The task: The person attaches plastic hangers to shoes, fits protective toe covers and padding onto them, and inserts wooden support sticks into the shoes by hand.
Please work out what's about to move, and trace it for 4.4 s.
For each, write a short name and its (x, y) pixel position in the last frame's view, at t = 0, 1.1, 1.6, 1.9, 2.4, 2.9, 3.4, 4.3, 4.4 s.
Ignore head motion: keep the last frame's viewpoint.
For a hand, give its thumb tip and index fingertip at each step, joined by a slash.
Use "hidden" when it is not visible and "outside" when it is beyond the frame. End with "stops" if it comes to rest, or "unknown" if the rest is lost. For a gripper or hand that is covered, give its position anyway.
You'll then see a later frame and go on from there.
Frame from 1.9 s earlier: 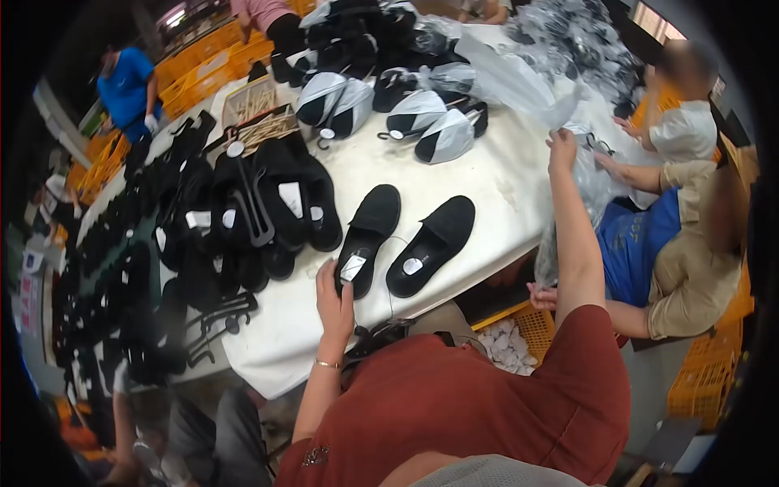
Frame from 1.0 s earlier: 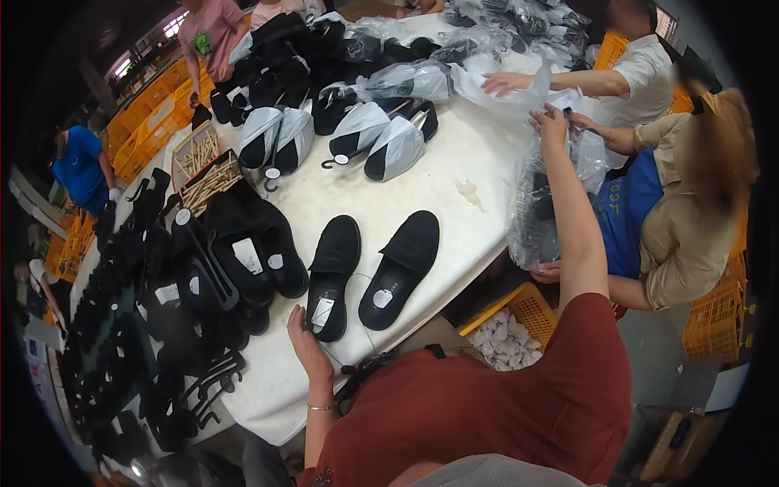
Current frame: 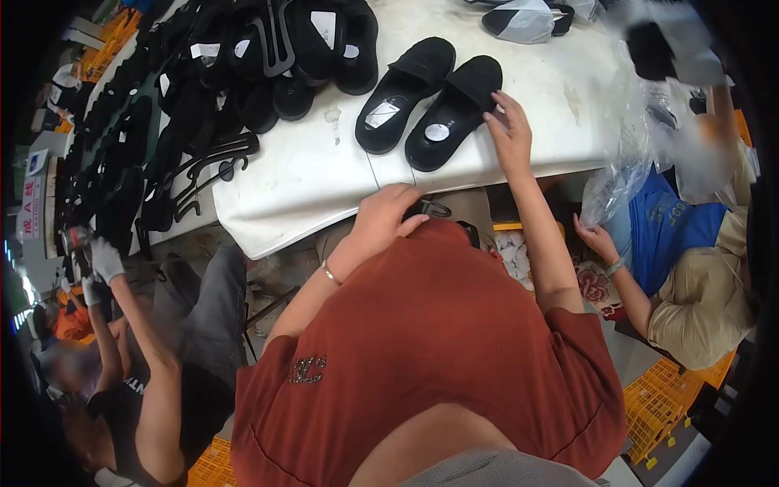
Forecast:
black loafer with white tag: (405, 93) (405, 93) (415, 76) (414, 86) (337, 95) (142, 6) (184, 7) hidden hidden
black loafer with round sticker: (455, 112) (464, 113) (458, 112) (460, 127) (412, 157) outside (202, 8) hidden hidden
black plastic shoe hanger: (426, 209) (432, 102) (438, 95) (452, 112) (379, 161) (137, 3) outside (161, 11) (161, 11)
left hand: (422, 218)/(424, 193) (405, 104)/(389, 75) (416, 122)/(416, 96) (420, 133)/(432, 110) (326, 196)/(330, 148) (133, 43)/(126, 32) (171, 19)/(167, 24) (352, 16)/outside (428, 114)/(435, 93)
right hand: (492, 115)/(496, 95) (507, 117)/(504, 108) (504, 116)/(501, 107) (506, 119)/(504, 108) (522, 117)/(525, 103) (517, 117)/(516, 103) (512, 117)/(509, 109) (514, 111)/(514, 101) (513, 90)/(515, 79)

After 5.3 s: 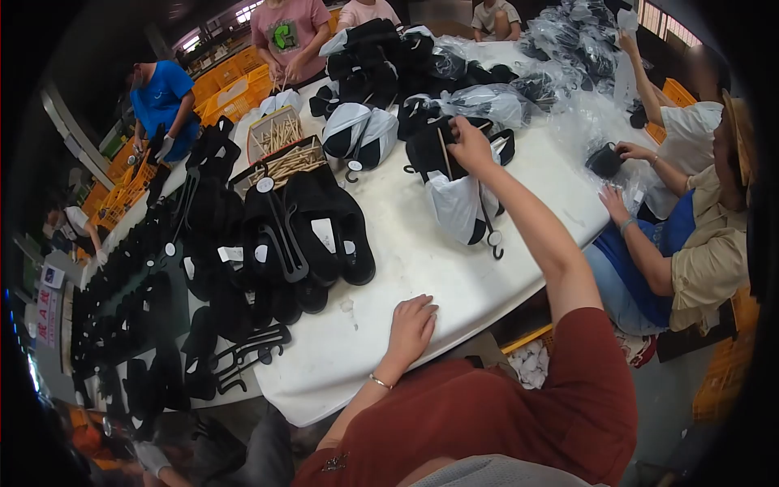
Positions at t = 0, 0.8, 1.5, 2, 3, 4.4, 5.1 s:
black loafer with white tag: (477, 183) (406, 295) (407, 293) (412, 310) (412, 310) (395, 311) (398, 303)
black loafer with printed insole: (448, 189) (450, 293) (453, 292) (453, 293) (453, 293) (453, 293) (462, 293)
black plastic shoe hanger: (482, 207) (429, 271) (431, 270) (428, 282) (428, 282) (468, 267) (440, 245)
wooden support sticks: (446, 153) (427, 310) (429, 339) (435, 341) (496, 350) (524, 316) (505, 291)
crumpled white paper wad: hidden hidden hidden hidden hidden (400, 317) (395, 275)
crumpled white paper wad: hidden hidden hidden hidden hidden (445, 309) (459, 284)
white tissue shoe wrap: (453, 205) (451, 268) (450, 267) (463, 266) stops
white tissue shoe wrap: (487, 197) (404, 275) (407, 273) (402, 288) stops
left hand: (431, 318)/(435, 307) (411, 351)/(411, 337) (406, 357)/(406, 345) (413, 320)/(407, 322) (461, 370)/(465, 349) (447, 356)/(452, 347) (394, 305)/(404, 288)
right hand: (452, 144)/(451, 126) (456, 345)/(448, 335) (451, 350)/(446, 336) (453, 346)/(446, 342) (466, 353)/(453, 336) (494, 308)/(484, 297) (468, 301)/(462, 288)

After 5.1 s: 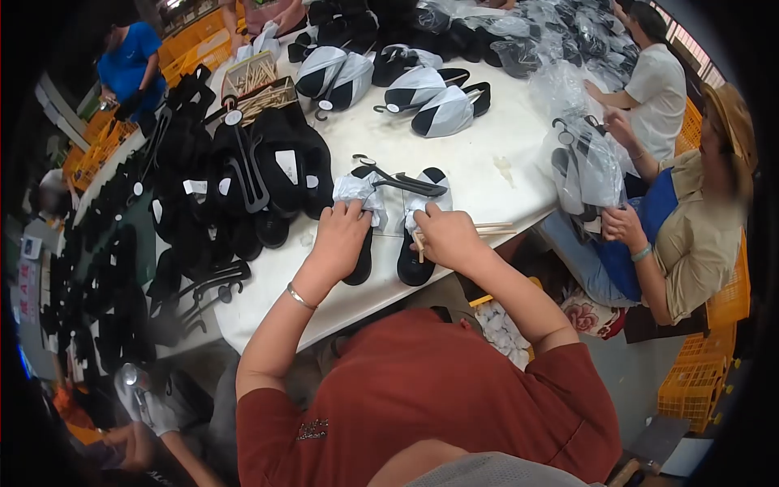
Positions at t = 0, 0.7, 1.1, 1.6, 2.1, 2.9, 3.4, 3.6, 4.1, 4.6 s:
black loafer with printed insole: (422, 226) (431, 224) (431, 224) (431, 224) (431, 224) (431, 224) (424, 226) (426, 228) (442, 218) (416, 223)
black plastic shoe hanger: (402, 181) (402, 181) (402, 181) (402, 181) (405, 181) (381, 236) (411, 289) (419, 276) (409, 270) (399, 262)
wooden support sticks: (469, 231) (461, 237) (516, 300) (551, 343) (532, 336) (500, 323) (455, 218) (457, 206) (486, 222) (508, 183)
crumpled white paper wad: (354, 205) (379, 224) (475, 289) hidden hidden hidden hidden hidden hidden hidden
crumpled white paper wad: (420, 219) (416, 233) (496, 294) hidden hidden hidden hidden hidden hidden hidden
white tissue shoe wrap: (427, 203) (427, 203) (427, 203) (427, 203) (427, 203) (427, 203) (425, 194) (424, 197) (446, 191) (443, 198)
left hand: (352, 237)/(363, 219) (395, 238)/(375, 197) (481, 308)/(476, 237) (483, 318)/(492, 292) (418, 209)/(426, 179) (394, 250)/(398, 215) (427, 294)/(429, 253) (432, 281)/(423, 265) (439, 275)/(427, 266) (420, 275)/(406, 267)
right hand: (429, 236)/(423, 222) (437, 256)/(417, 197) (485, 311)/(480, 270) (520, 338)/(530, 324) (512, 345)/(519, 335) (493, 320)/(495, 317) (429, 222)/(421, 203) (423, 214)/(421, 199) (462, 228)/(475, 212) (489, 194)/(496, 196)

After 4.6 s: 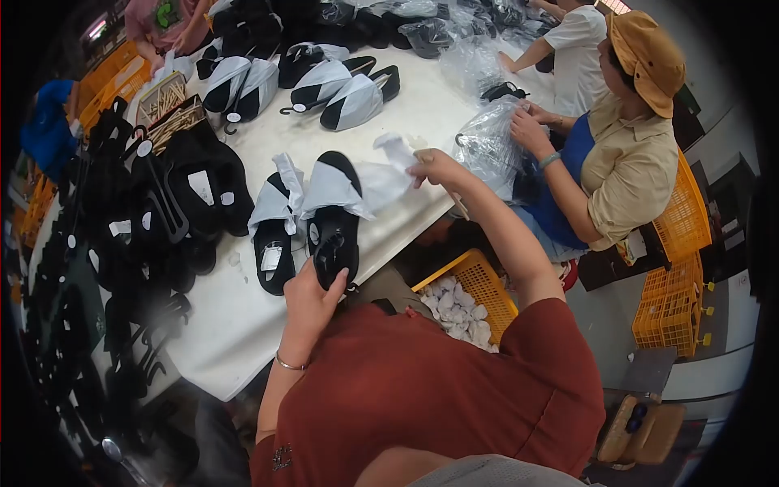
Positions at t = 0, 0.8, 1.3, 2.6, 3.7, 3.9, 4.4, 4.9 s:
black plastic shoe hanger: (326, 262) (336, 253) (293, 280) (255, 269) (265, 297) stops
wooden support sticks: (422, 161) (478, 73) (353, 166) (406, 94) (523, 108) (516, 114) (505, 124) (493, 119)
white tissue shoe wrap: (359, 189) (390, 89) (317, 107) (317, 107) (505, 61) (498, 62) (485, 71) hidden
white tissue shoe wrap: (276, 201) (276, 201) (268, 214) (326, 119) (510, 69) (504, 70) (491, 79) hidden
left hand: (345, 270)/(330, 265) (349, 272)/(337, 248) (298, 295)/(280, 257) (269, 280)/(259, 270) (269, 291)/(259, 274) (262, 289)/(256, 277) (259, 289)/(262, 282) (258, 287)/(263, 281)
right hand: (404, 175)/(412, 176) (456, 64)/(464, 69) (324, 196)/(277, 194) (399, 56)/(412, 51) (551, 88)/(556, 91) (539, 91)/(546, 92) (525, 99)/(535, 100) (520, 88)/(519, 86)

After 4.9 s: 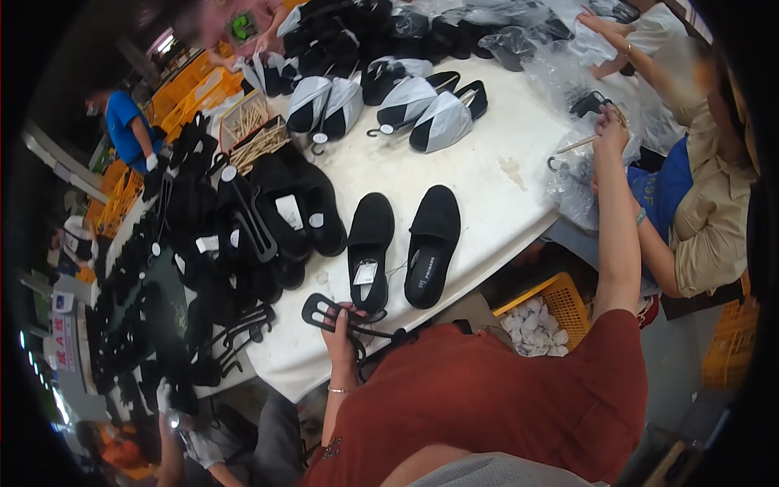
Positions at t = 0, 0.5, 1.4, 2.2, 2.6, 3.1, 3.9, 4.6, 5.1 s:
black loafer with white tag: (370, 252) (370, 252) (364, 253) (257, 321) (204, 346) (155, 331) (156, 368) (170, 371) (170, 371)
black loafer with printed insole: (432, 246) (432, 246) (417, 247) (299, 299) (220, 327) (151, 327) (153, 358) (170, 362) (170, 362)
black plastic shoe hanger: (343, 319) (308, 322) (354, 296) (268, 377) (201, 405) (129, 406) (117, 383) (145, 411) (145, 411)
wooden support sticks: (584, 140) (500, 270) (483, 288) (483, 291) (484, 290) (482, 291) (479, 278) (482, 291) (482, 288)
black loafer with white tag: hidden hidden (202, 342) (202, 342) (202, 342) (202, 342) (202, 342) (199, 336) (220, 328)
left hand: (343, 310)/(348, 304) (333, 310)/(309, 290) (386, 271)/(382, 263) (297, 360)/(278, 339) (242, 372)/(225, 362) (149, 335)/(138, 329) (179, 240)/(168, 214) (190, 354)/(187, 353) (210, 337)/(210, 339)
right hand: (609, 105)/(608, 103) (478, 253)/(471, 250) (454, 246)/(455, 249) stops

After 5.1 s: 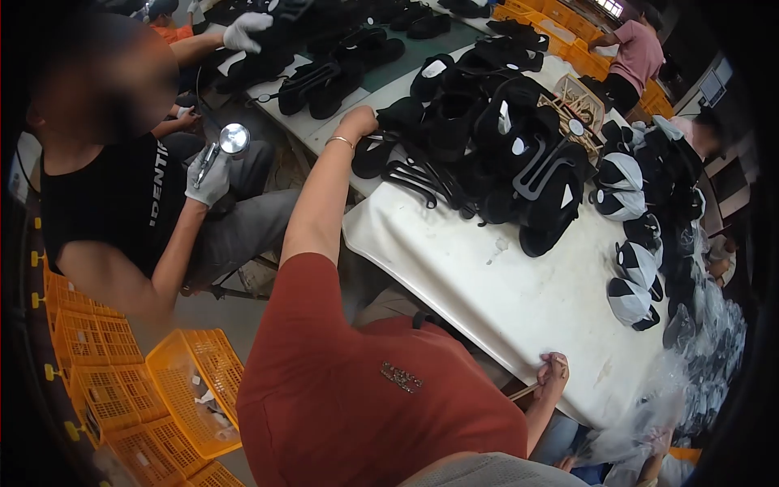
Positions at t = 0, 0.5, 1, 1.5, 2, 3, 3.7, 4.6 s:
wooden support sticks: (526, 391) (524, 390) (520, 391) (544, 375) (595, 349) (592, 123) hidden hidden
tissue-wrapped loafer pair on hanger: (634, 285) (634, 285) (634, 285) (634, 285) (634, 285) hidden hidden (640, 312)
left hand: (374, 126)/(368, 124) (381, 126)/(382, 134) (340, 162)/(339, 154) (480, 312)/(490, 311) (573, 324)/(574, 329) (564, 336)/(566, 339) stops
right hand: (555, 354)/(552, 356) (556, 353)/(553, 354) (557, 353)/(553, 354) (555, 356)/(550, 356) (592, 349)/(597, 338) (621, 142)/(618, 137) (641, 256)/(651, 240) (614, 305)/(628, 289)

